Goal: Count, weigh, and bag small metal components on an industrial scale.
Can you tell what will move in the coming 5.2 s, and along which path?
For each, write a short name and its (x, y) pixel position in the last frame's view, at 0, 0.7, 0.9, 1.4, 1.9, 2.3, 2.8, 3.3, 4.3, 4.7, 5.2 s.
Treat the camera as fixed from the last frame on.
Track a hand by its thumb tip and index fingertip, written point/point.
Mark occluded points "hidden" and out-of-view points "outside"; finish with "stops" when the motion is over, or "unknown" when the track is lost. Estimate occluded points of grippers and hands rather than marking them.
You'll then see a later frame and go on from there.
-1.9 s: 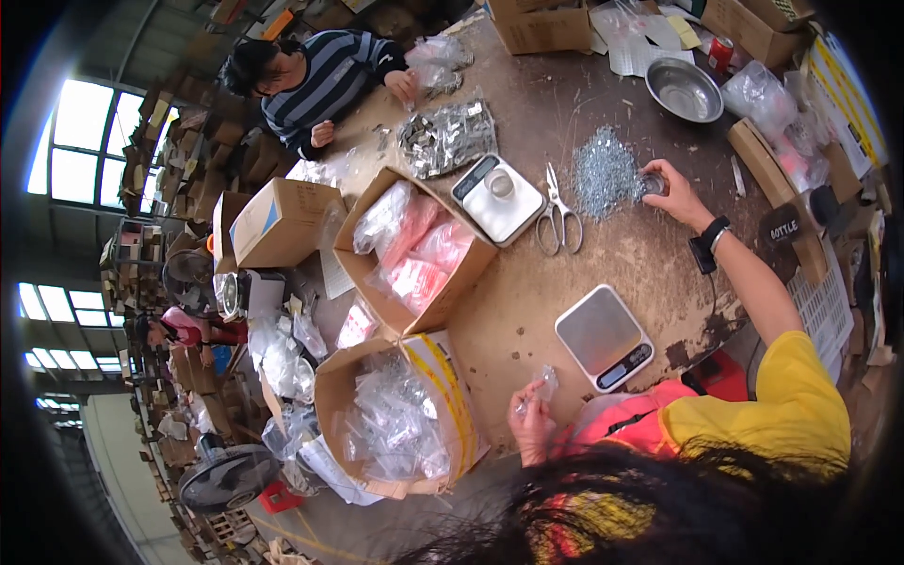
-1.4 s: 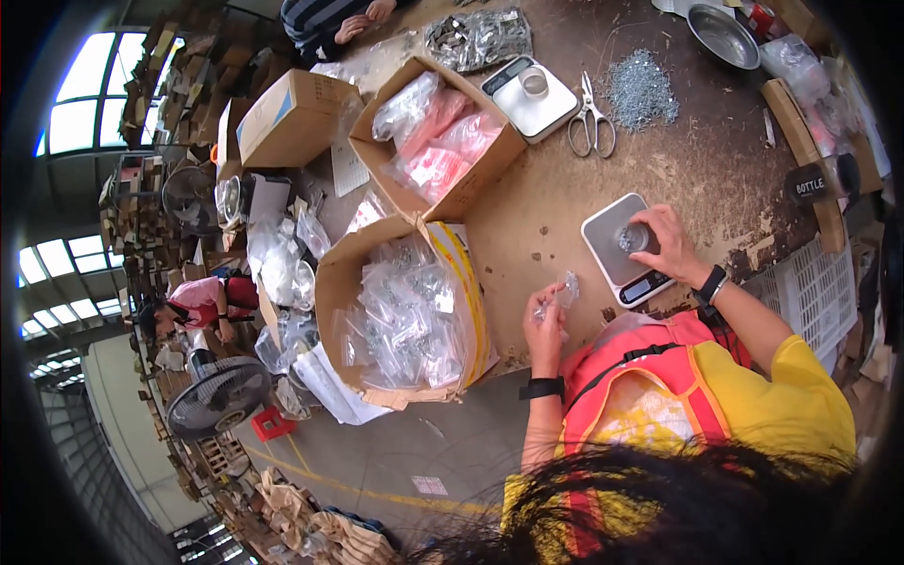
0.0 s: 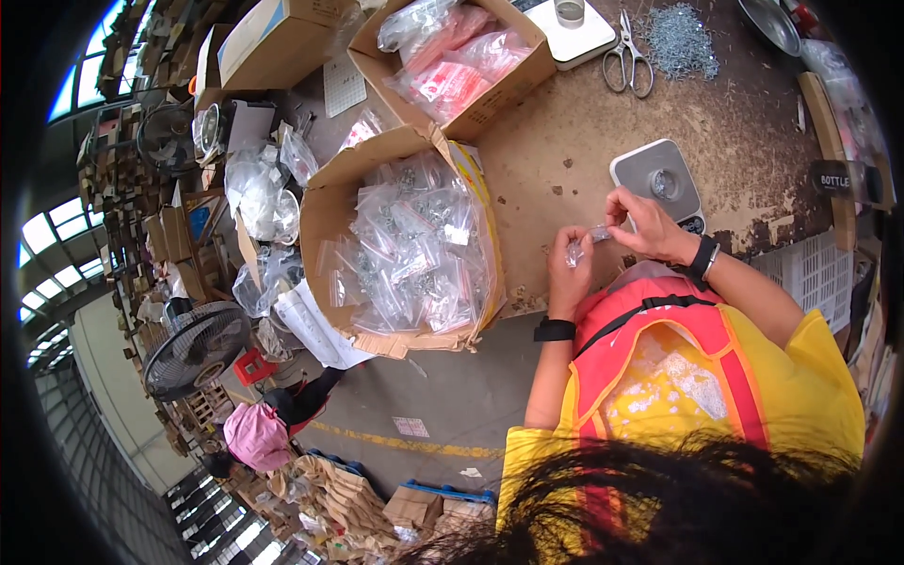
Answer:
small clear zip bag: (597, 234) (597, 235) (602, 230) (569, 249) hidden hidden hidden hidden hidden hidden hidden
bunch of empty zip bags: (573, 253) (575, 251) (575, 251) (517, 313) (522, 310) (568, 267) (569, 262) (568, 264) (575, 272) (586, 270) (596, 257)
left hand: (588, 236)/(584, 234) (595, 235)/(597, 232) (592, 233)/(593, 233) (537, 274)/(536, 266) (547, 268)/(541, 263) (588, 247)/(586, 251) (588, 245)/(588, 247) (581, 243)/(584, 244) (580, 240)/(582, 241) (605, 252)/(602, 255) (608, 226)/(605, 233)
right hand: (614, 230)/(613, 211) (612, 231)/(610, 214) (618, 226)/(618, 209) (689, 179)/(691, 164) (710, 124)/(723, 108) (700, 65)/(708, 62) (686, 148)/(685, 148) (658, 160)/(659, 148) (694, 143)/(695, 137) (697, 182)/(697, 174) (665, 215)/(663, 196)

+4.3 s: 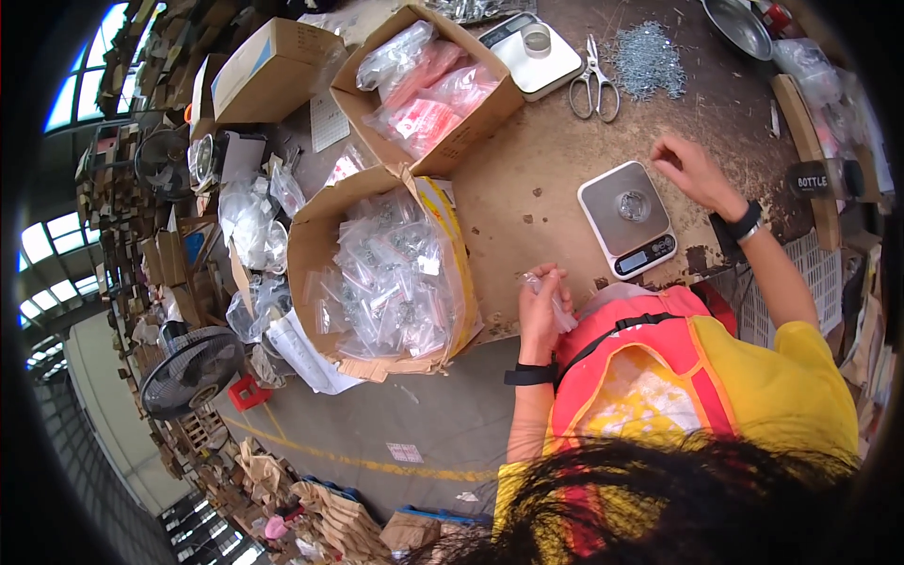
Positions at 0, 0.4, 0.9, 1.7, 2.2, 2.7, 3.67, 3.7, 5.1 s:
small clear plastic cup: (633, 206) (633, 206) (633, 206) (633, 206) hidden hidden (620, 236) (610, 244) (673, 86)
small clear zip bag: hidden hidden hidden (610, 223) (591, 241) (584, 281) (543, 241) (543, 240) (568, 255)
bunch of empty zip bags: (547, 297) (558, 294) (565, 282) (570, 282) (554, 273) (553, 284) (550, 269) stops
left hand: (551, 266)/(553, 266) (576, 276)/(574, 279) (575, 251)/(574, 258) (587, 265)/(586, 264) (569, 252)/(569, 256) (573, 264)/(571, 269) (553, 259)/(547, 254) (554, 258)/(549, 255) (563, 263)/(563, 258)
right hand: (660, 162)/(662, 157) (664, 202)/(664, 193) (630, 236)/(628, 219) (614, 204)/(619, 208) (614, 218)/(614, 219) (598, 229)/(606, 214) (619, 249)/(617, 208) (614, 255)/(611, 213) (665, 94)/(682, 83)

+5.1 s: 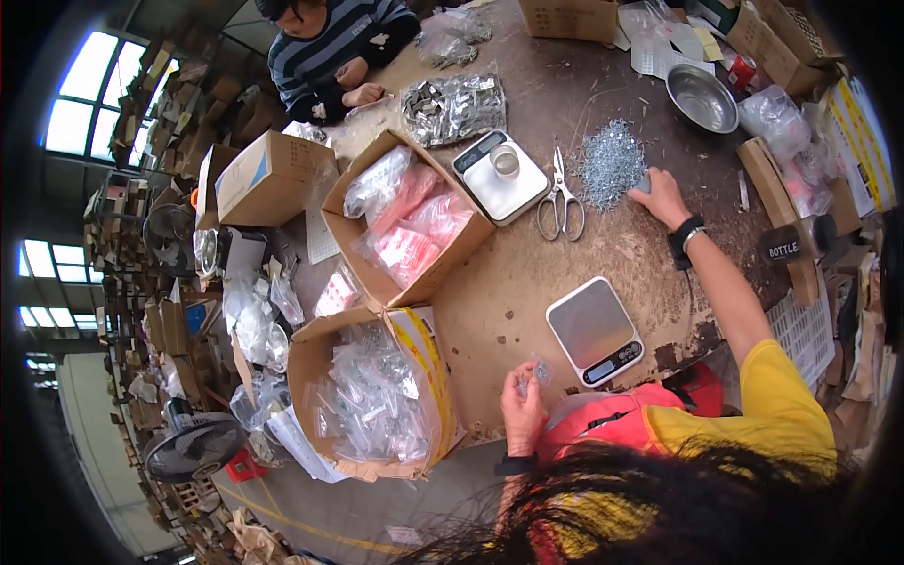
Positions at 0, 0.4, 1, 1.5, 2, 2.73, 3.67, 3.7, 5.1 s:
small clear plastic cup: (641, 184) (650, 204) (594, 322) stops
bunch of empty zip bags: (523, 387) (518, 392) (523, 389) (519, 386) (530, 384) (527, 397) (570, 431) (568, 430) (531, 413)
left hand: (535, 377)/(535, 373) (530, 381)/(528, 383) (535, 381)/(533, 382) (532, 372)/(532, 368) (540, 373)/(539, 371) (537, 383)/(538, 383) (584, 433)/(586, 412) (584, 433)/(586, 414) (526, 397)/(533, 391)
right hand: (633, 193)/(649, 179) (641, 215)/(649, 188) (578, 378)/(558, 366) (560, 367)/(557, 360) (563, 364)/(562, 354) (570, 362)/(568, 360) (652, 253)/(663, 235) (656, 244)/(669, 223) (603, 312)/(598, 313)

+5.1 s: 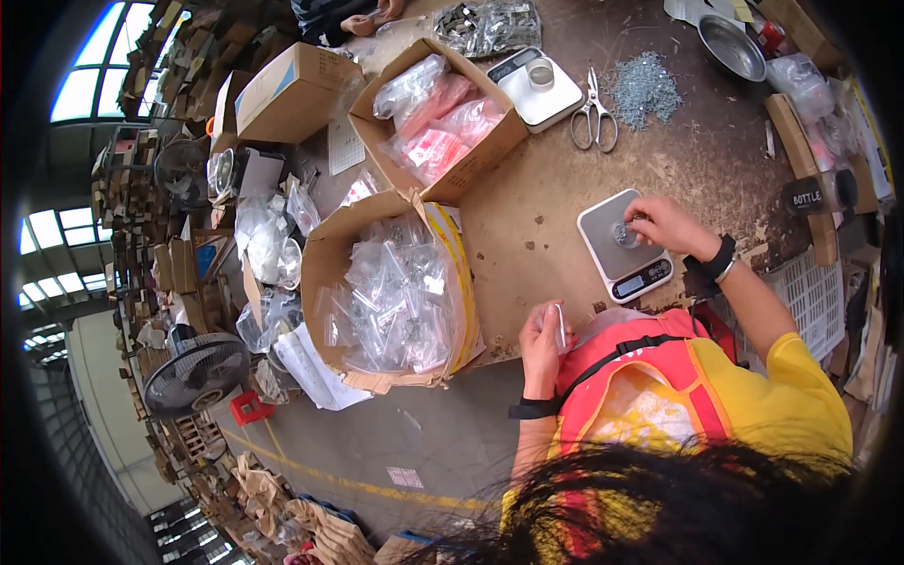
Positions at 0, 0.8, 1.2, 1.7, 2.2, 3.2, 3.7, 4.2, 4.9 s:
small clear zip bag: hidden hidden hidden hidden hidden (611, 262) (590, 277) (523, 277) (519, 286)
bunch of empty zip bags: (557, 326) (552, 322) (554, 324) (555, 321) (556, 321) (567, 310) (573, 294) (507, 306) (505, 317)
left hand: (552, 307)/(559, 303) (549, 303)/(554, 308) (552, 306)/(553, 311) (554, 305)/(555, 309) (554, 303)/(558, 311) (558, 268)/(567, 263) (597, 275)/(588, 276) (516, 286)/(515, 286) (514, 297)/(512, 295)
right hand: (635, 223)/(629, 225) (670, 164)/(664, 161) (678, 130)/(672, 125) (675, 152)/(661, 141) (646, 204)/(632, 196) (603, 233)/(606, 235) (601, 257)/(609, 246) (677, 202)/(685, 198) (670, 167)/(673, 163)

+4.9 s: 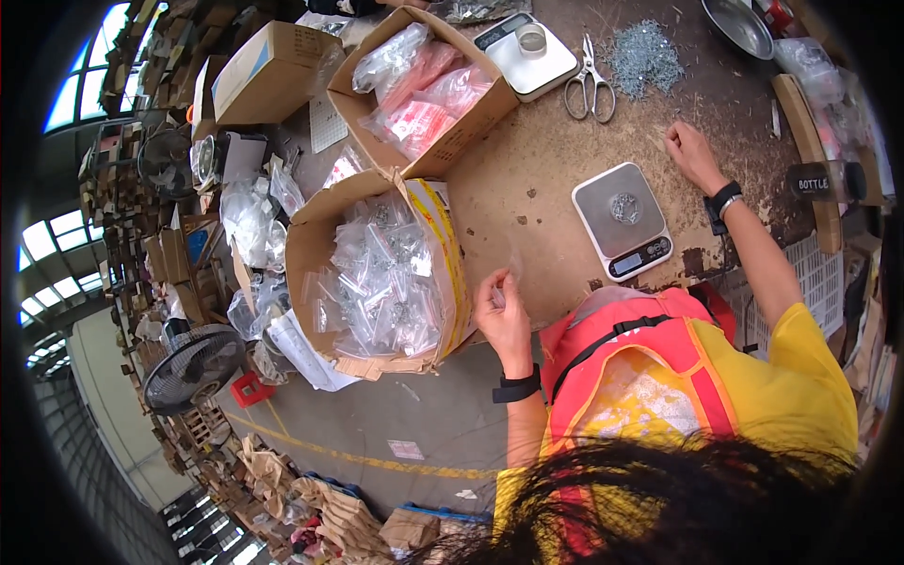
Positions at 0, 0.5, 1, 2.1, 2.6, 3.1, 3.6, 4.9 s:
small clear plastic cup: (624, 208) (625, 209) (624, 211) (622, 211) (578, 269) (575, 255) (716, 135) (670, 109)
small clear zip bag: (511, 264) (521, 260) (525, 273) (522, 284) (557, 267) (565, 275) (549, 283) (583, 326)
bunch of empty zip bags: (497, 297) (513, 289) (512, 300) (521, 299) (548, 283) (558, 288) (530, 297) (582, 359)
left hand: (506, 276)/(504, 274) (523, 272)/(520, 274) (521, 285)/(516, 289) (529, 285)/(521, 286) (556, 271)/(547, 267) (566, 278)/(560, 265) (538, 286)/(542, 278) (569, 342)/(572, 346)
right hand: (670, 140)/(674, 136) (630, 226)/(626, 189) (652, 212)/(657, 171) (620, 225)/(622, 192) (580, 287)/(578, 249) (560, 268)/(598, 241) (701, 138)/(717, 126) (666, 127)/(670, 105)

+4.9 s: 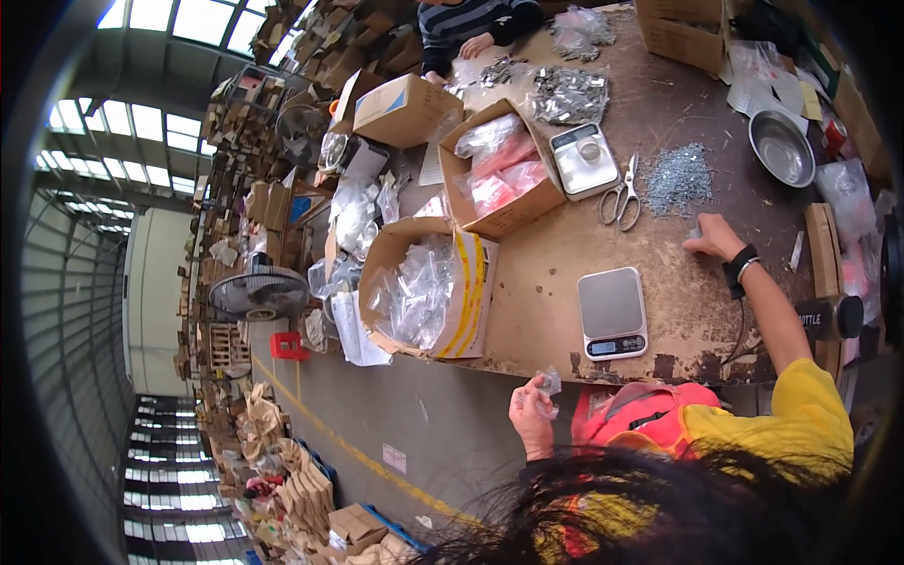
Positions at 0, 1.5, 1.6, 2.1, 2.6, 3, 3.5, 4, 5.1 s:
small clear plastic cup: (695, 230) (617, 297) stops
small clear zip bag: (549, 381) (559, 345) (562, 347) (570, 342) (563, 345) hidden hidden hidden hidden
bunch of empty zip bags: (538, 405) (542, 351) (538, 352) (552, 346) (546, 350) (391, 339) (556, 348) (566, 358) (542, 341)
left hand: (534, 389)/(534, 392) (557, 345)/(554, 335) (552, 343)/(552, 339) (562, 338)/(564, 337) (558, 341)/(559, 342) (409, 321)/(400, 317) (544, 320)/(565, 312) (566, 330)/(575, 317) (565, 338)/(560, 335)
right hand: (688, 246)/(702, 226) (570, 347)/(569, 340) (570, 344)/(570, 337) (577, 336)/(579, 324) (571, 342)/(575, 338) (599, 295)/(605, 295) (562, 346)/(568, 340) (572, 329)/(581, 330) (569, 333)/(575, 339)

